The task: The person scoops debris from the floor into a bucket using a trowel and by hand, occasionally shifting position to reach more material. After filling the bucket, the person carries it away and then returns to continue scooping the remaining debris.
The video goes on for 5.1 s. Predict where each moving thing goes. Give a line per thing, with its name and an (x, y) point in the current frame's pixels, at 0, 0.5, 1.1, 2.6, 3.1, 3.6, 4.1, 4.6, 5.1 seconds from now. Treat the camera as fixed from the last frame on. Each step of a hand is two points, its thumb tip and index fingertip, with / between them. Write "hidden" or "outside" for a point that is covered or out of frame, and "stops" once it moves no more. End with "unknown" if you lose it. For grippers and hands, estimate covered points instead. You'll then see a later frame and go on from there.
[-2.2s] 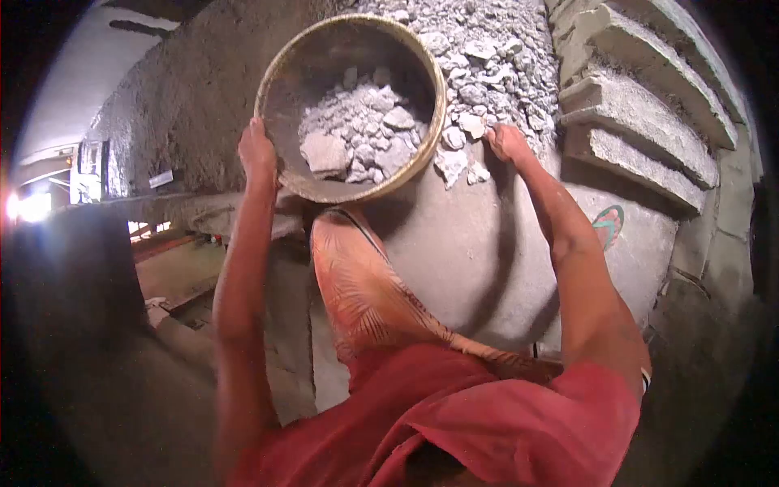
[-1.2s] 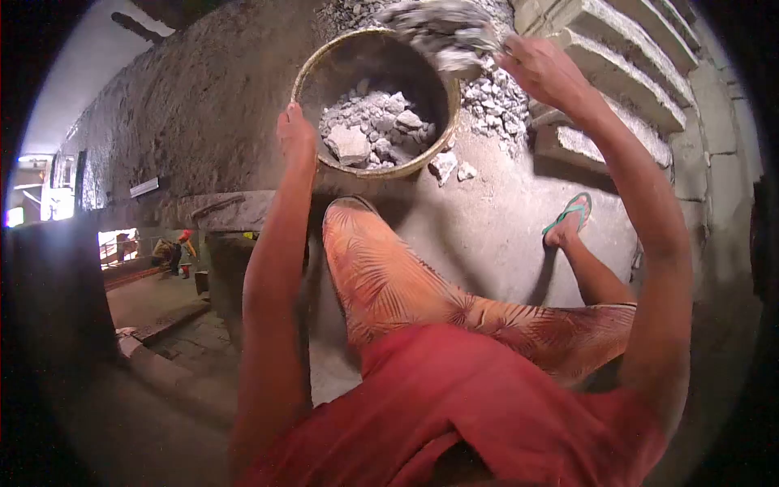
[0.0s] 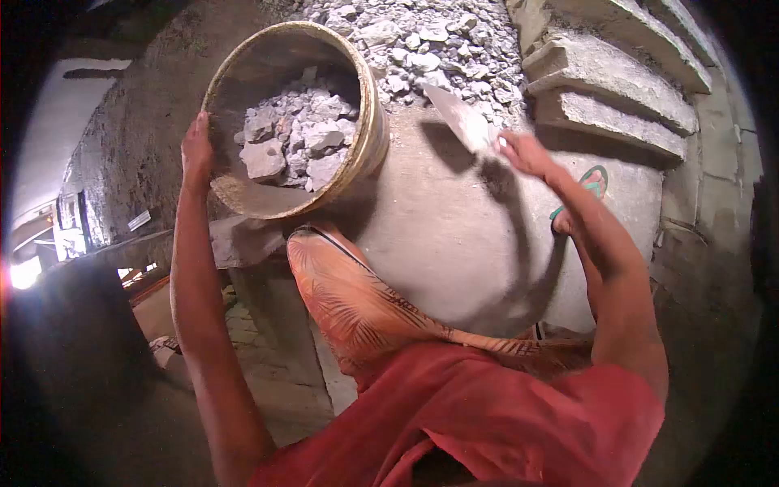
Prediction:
metal trowel: (463, 121) (462, 121) (445, 79) (531, 98) (513, 115) (505, 76) (507, 68) outside (508, 113)
left hand: (204, 110)/(208, 113) (200, 109)/(206, 113) (201, 110)/(210, 117) (199, 114)/(208, 114) (210, 149)/(216, 152) (199, 159)/(213, 155) (199, 160)/(208, 158) (197, 162)/(207, 157) (206, 157)/(221, 155)
right hand: (501, 143)/(502, 136) (476, 136)/(486, 138) (444, 76)/(452, 80) (567, 154)/(575, 152) (513, 119)/(515, 124) (507, 76)/(506, 81) (514, 74)/(517, 76) (463, 17)/(479, 21) (531, 155)/(533, 151)

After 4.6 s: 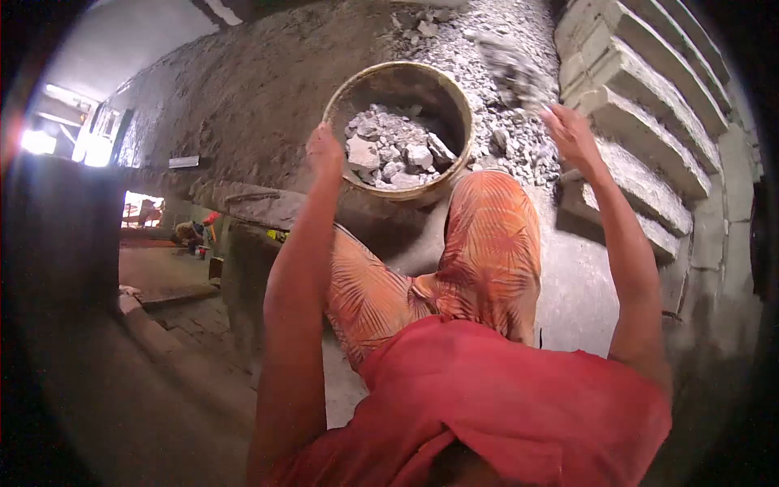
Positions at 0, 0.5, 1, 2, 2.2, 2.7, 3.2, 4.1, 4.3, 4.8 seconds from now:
metal trowel: (517, 79) (546, 185) (537, 175) (544, 100) (528, 74) (541, 167) (550, 169) (550, 131) (552, 103) (499, 50)
right hand: (546, 109)/(551, 114) (555, 217)/(557, 217) (537, 171)/(538, 178) (561, 124)/(567, 130) (556, 98)/(566, 107) (549, 204)/(550, 202) (543, 169)/(543, 176) (558, 137)/(557, 140) (564, 119)/(561, 121) (544, 98)/(544, 92)

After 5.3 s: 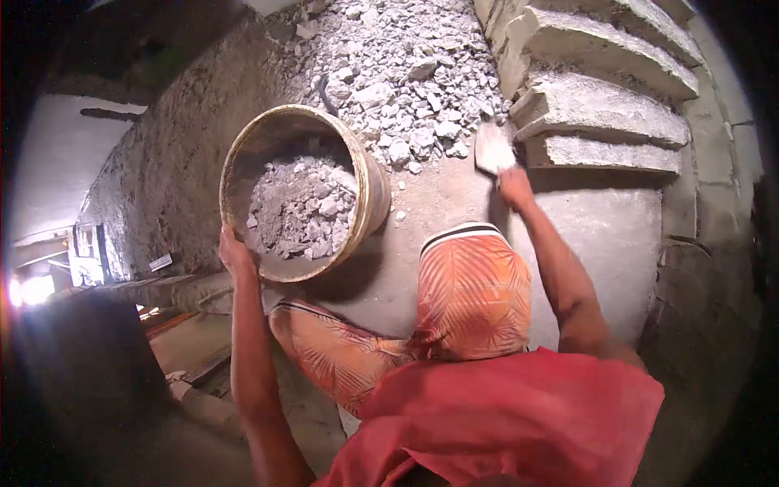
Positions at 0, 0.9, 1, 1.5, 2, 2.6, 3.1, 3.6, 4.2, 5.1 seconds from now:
metal trowel: (494, 151) (480, 77) (477, 74) (306, 99) (521, 208) (511, 183) (490, 124) (490, 204) (478, 194) hidden
right hand: (500, 176)/(502, 174) (486, 87)/(488, 91) (490, 85)/(489, 85) (389, 110)/(392, 89) (509, 241)/(516, 237) (481, 200)/(487, 200) (472, 137)/(472, 142) (501, 239)/(498, 245) (492, 222)/(492, 224) (454, 97)/(458, 95)

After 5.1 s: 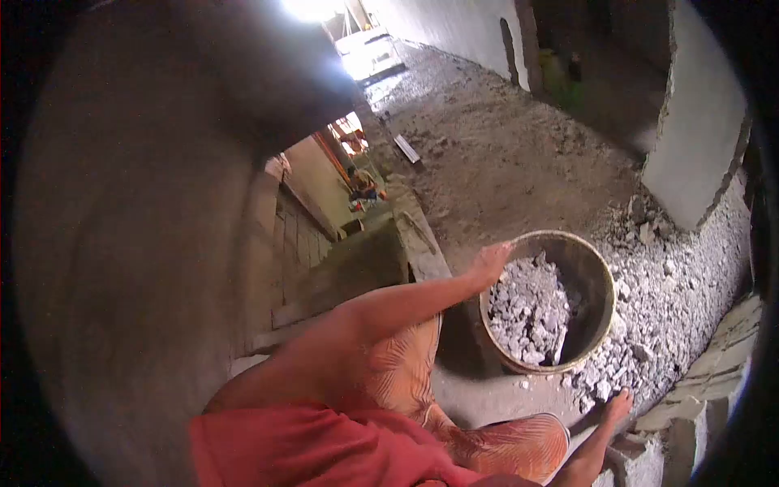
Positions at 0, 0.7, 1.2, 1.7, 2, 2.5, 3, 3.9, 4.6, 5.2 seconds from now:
metal trowel: hidden hidden (652, 398) (628, 309) (567, 453) (562, 433) (591, 417) (649, 373) (609, 412) (623, 394)
right hand: (625, 388)/(626, 389) (618, 400)/(624, 393) (653, 410)/(658, 408) (629, 376)/(640, 362) (537, 474)/(541, 473) (541, 445)/(539, 445) (618, 374)/(612, 380) (651, 384)/(642, 395) (578, 441)/(574, 443) (609, 381)/(608, 382)

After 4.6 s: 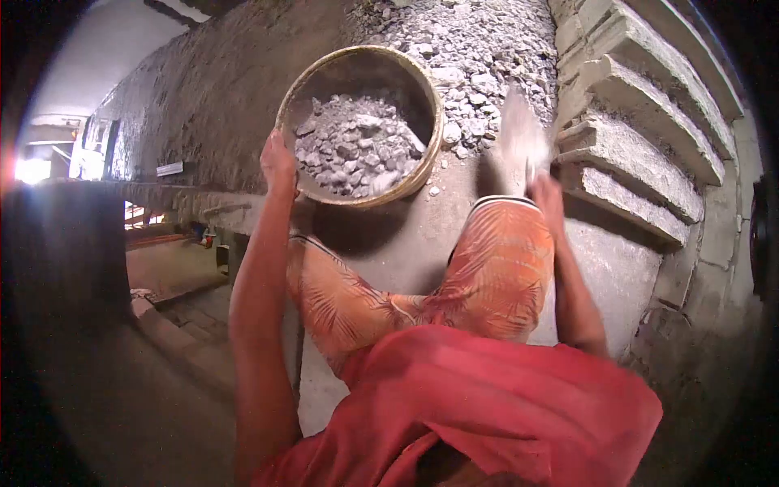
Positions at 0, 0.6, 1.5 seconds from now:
metal trowel: (522, 134) (516, 110) (505, 75)
right hand: (527, 179)/(527, 184) (494, 116)/(495, 117) (522, 84)/(526, 83)

